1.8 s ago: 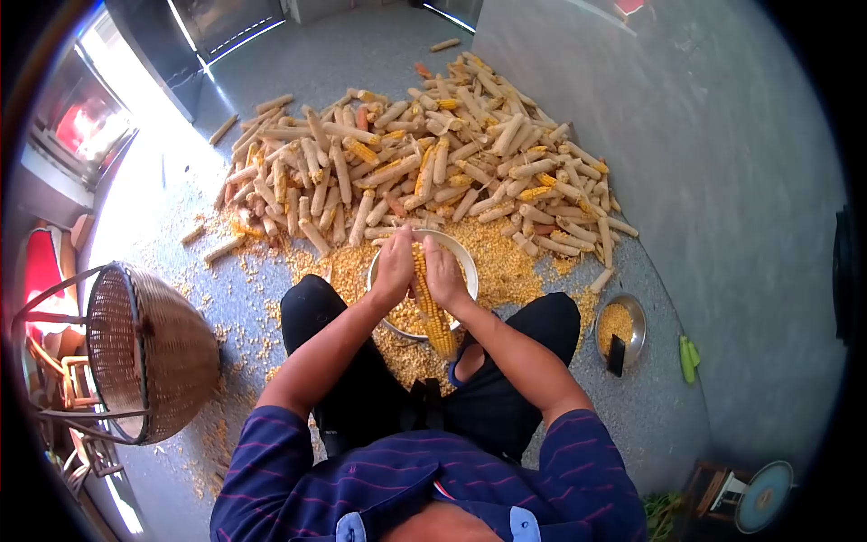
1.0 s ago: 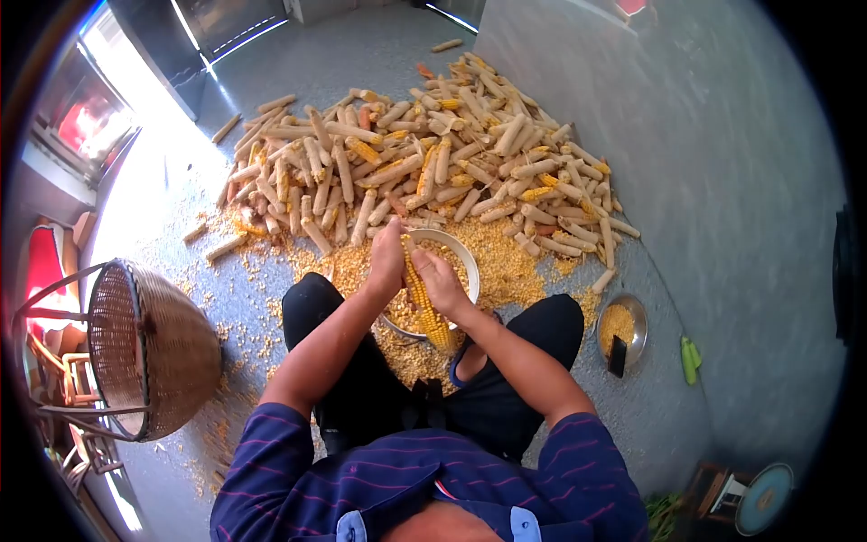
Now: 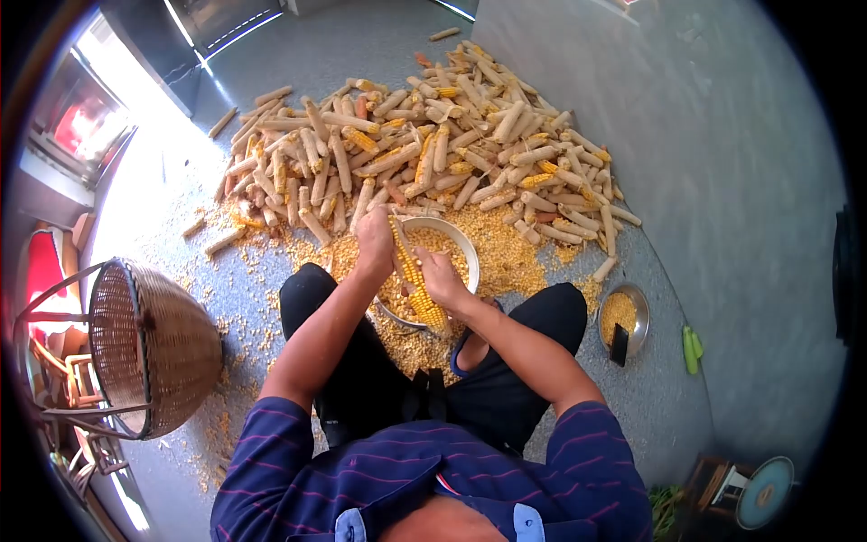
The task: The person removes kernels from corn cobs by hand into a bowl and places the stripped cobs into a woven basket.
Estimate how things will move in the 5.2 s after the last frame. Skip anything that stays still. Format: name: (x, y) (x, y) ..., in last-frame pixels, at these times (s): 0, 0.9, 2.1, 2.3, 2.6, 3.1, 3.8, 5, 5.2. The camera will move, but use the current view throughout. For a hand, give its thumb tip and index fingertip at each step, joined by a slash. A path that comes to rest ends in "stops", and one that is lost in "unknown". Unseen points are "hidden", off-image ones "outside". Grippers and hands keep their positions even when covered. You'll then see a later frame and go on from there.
long yellow corn cob: (416, 278) (409, 270) (403, 251) (396, 246) (409, 244) (415, 275) (415, 253) (425, 265) (402, 239)
left hand: (382, 206)/(391, 203) (388, 193)/(397, 206) (381, 192)/(396, 208) (366, 193)/(379, 204) (390, 200)/(402, 197) (395, 224)/(398, 203) (381, 193)/(405, 206) (398, 193)/(419, 205) (356, 188)/(365, 192)
right hand: (418, 250)/(413, 268) (410, 254)/(393, 268) (386, 282)/(393, 271) (390, 282)/(405, 250) (400, 248)/(414, 230) (414, 244)/(416, 254) (400, 268)/(401, 257) (419, 244)/(406, 256) (437, 232)/(410, 237)

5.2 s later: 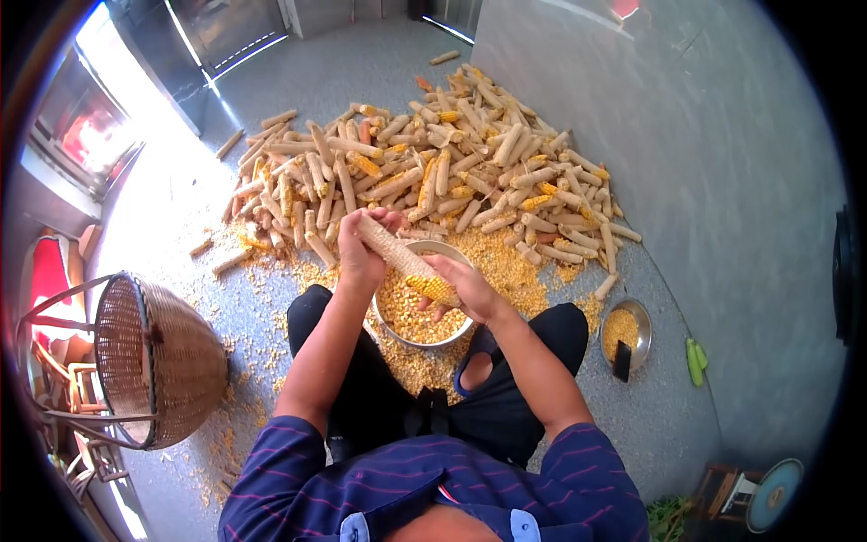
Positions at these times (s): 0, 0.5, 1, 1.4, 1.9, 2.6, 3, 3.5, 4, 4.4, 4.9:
long yellow corn cob: (405, 262) (399, 271) (397, 269) (391, 270) (399, 268) (397, 266) (403, 281) (400, 272) (395, 269) (393, 267) (384, 256)
left hand: (361, 212)/(370, 216) (363, 212)/(366, 225) (359, 210)/(361, 220) (364, 214)/(366, 222) (382, 214)/(383, 225) (383, 216)/(385, 221) (397, 220)/(396, 224) (396, 210)/(400, 221) (390, 209)/(391, 214) (382, 202)/(387, 213) (353, 203)/(358, 212)
right hand: (438, 255)/(413, 259) (426, 268)/(410, 283) (429, 273)/(425, 292) (415, 274)/(413, 280) (409, 276)/(412, 286) (408, 277)/(412, 281) (401, 290)/(401, 309) (390, 308)/(391, 310) (394, 308)/(394, 303) (387, 309)/(396, 309) (401, 274)/(415, 242)

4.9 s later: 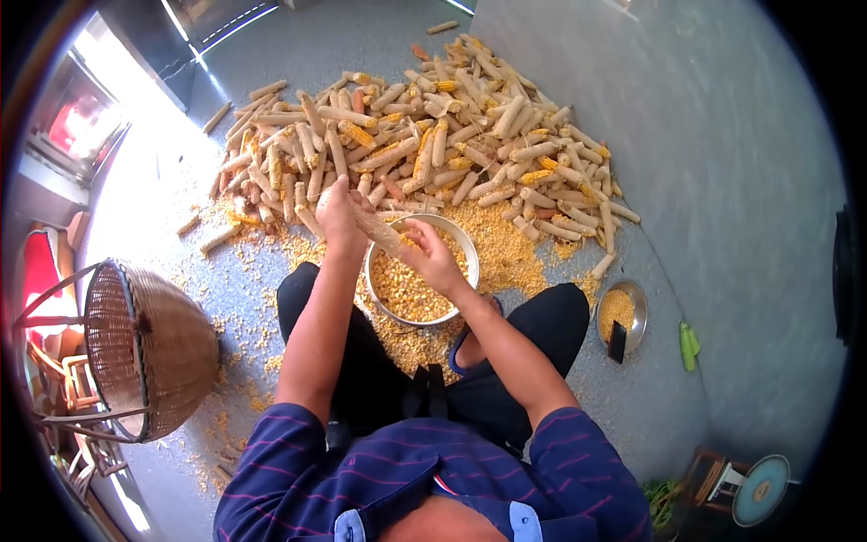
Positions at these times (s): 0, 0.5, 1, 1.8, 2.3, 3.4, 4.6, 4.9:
long yellow corn cob: (379, 232) (393, 247) (387, 244) (390, 242) (388, 241) (376, 224) (355, 223) (360, 231)
left hand: (346, 175)/(351, 185) (375, 186)/(374, 190) (361, 175)/(367, 186) (369, 171)/(381, 184) (355, 172)/(366, 186) (349, 173)/(348, 182) (283, 185)/(326, 190) (285, 186)/(327, 193)
right hand: (397, 252)/(412, 217) (399, 254)/(395, 273) (396, 295)/(404, 299) (390, 275)/(395, 286) (403, 277)/(405, 292) (421, 234)/(416, 249) (399, 257)/(394, 236) (414, 250)/(397, 240)

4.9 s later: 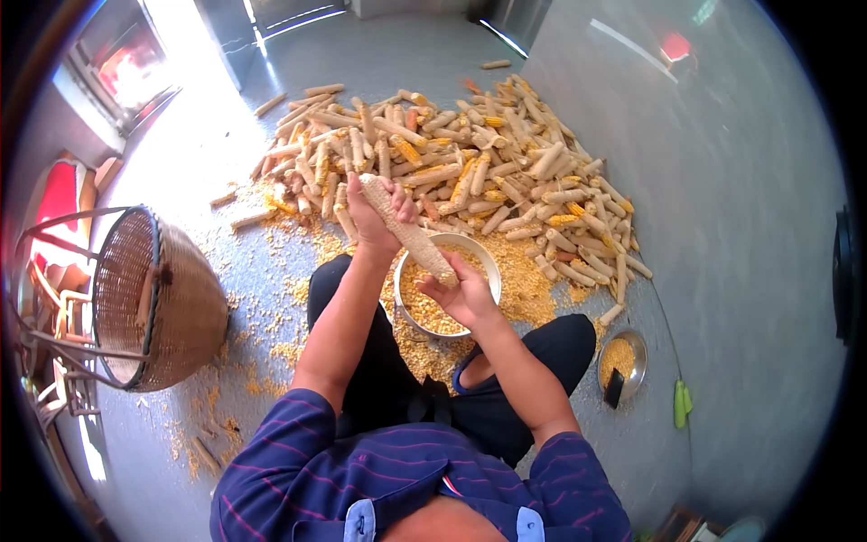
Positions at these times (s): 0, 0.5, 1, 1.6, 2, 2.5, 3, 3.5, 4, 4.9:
long yellow corn cob: (408, 232) (174, 266) hidden hidden hidden hidden hidden hidden hidden hidden
short pale corn cob: (347, 225) (347, 225) (347, 225) (364, 196) (450, 226) (487, 260) (489, 245) (493, 255) (332, 208) hidden
left hand: (350, 175)/(387, 190) (128, 288)/(136, 276) (335, 227)/(332, 220) (360, 208)/(358, 190) (434, 250)/(444, 211) (486, 287)/(484, 280) (468, 261)/(461, 257) (478, 268)/(472, 288) (317, 228)/(332, 247) (392, 230)/(386, 223)
right hand: (452, 259)/(436, 248) (441, 270)/(435, 258) (493, 243)/(482, 234) (474, 236)/(470, 226) (462, 202)/(458, 191) (522, 207)/(506, 206) (521, 210)/(516, 211) (513, 206)/(505, 215) (547, 209)/(536, 214) (529, 217)/(518, 231)

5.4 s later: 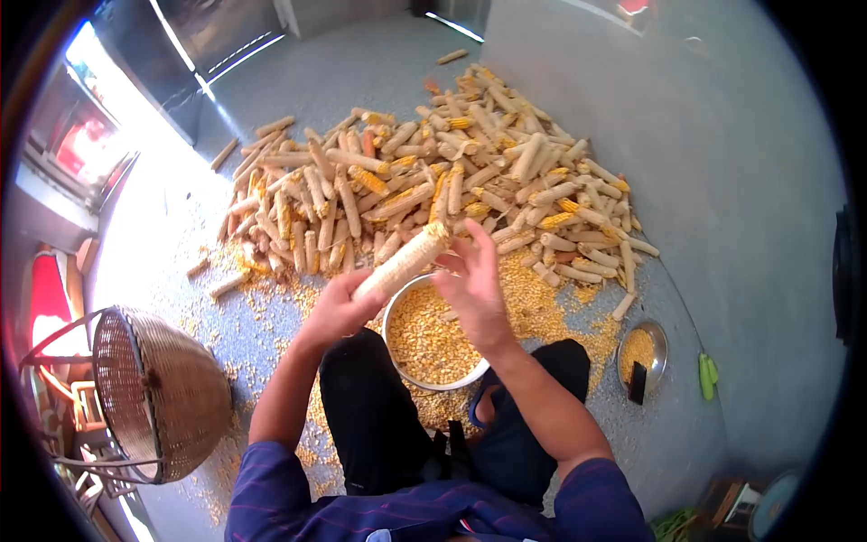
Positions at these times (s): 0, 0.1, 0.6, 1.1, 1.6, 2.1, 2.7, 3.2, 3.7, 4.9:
pale corn cob with a few kernels at the tip: (402, 267) (420, 282) (458, 372) (443, 325) (382, 339) (118, 415) hidden hidden hidden hidden
corn cob with a strip of yellow kernels: (400, 270) (400, 270) (400, 270) (400, 270) (400, 270) (400, 270) (403, 272) (390, 250) (450, 297) (453, 337)
left hand: (386, 296)/(385, 288) (409, 319)/(389, 288) (446, 390)/(460, 394) (423, 351)/(408, 334) (380, 382)/(401, 378) (117, 397)/(120, 388) (386, 282)/(383, 262) (366, 270)/(374, 274) (465, 329)/(470, 325) (428, 320)/(463, 356)
right hand: (443, 271)/(463, 227) (444, 277)/(468, 226) (476, 298)/(481, 313) (459, 290)/(448, 271) (393, 352)/(385, 346) (438, 342)/(426, 338) (476, 309)/(469, 304) (462, 296)/(456, 275) (482, 267)/(452, 240) (472, 297)/(472, 247)

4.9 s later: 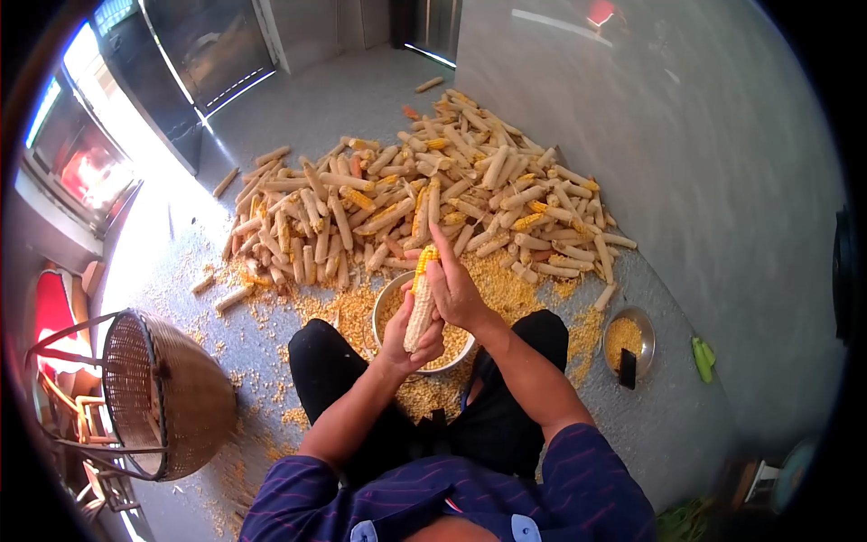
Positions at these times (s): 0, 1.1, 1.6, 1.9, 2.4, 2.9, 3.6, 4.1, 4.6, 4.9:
corn cob with a strip of yellow kernels: (423, 298) (427, 297) (432, 299) (425, 296) (428, 297) (431, 294) (433, 284) (439, 300) (450, 324) (434, 301)
left hand: (403, 290)/(433, 316) (417, 293)/(436, 316) (414, 291)/(442, 311) (410, 289)/(440, 311) (414, 291)/(437, 314) (417, 290)/(434, 310) (433, 298)/(425, 290) (447, 321)/(441, 315) (452, 347)/(449, 351) (444, 321)/(434, 315)
right hand: (434, 262)/(433, 225) (454, 253)/(433, 250) (439, 254)/(432, 234) (448, 258)/(437, 236) (440, 259)/(438, 237) (450, 250)/(437, 240) (439, 251)/(426, 261) (428, 270)/(435, 277) (467, 258)/(471, 290) (433, 266)/(433, 277)

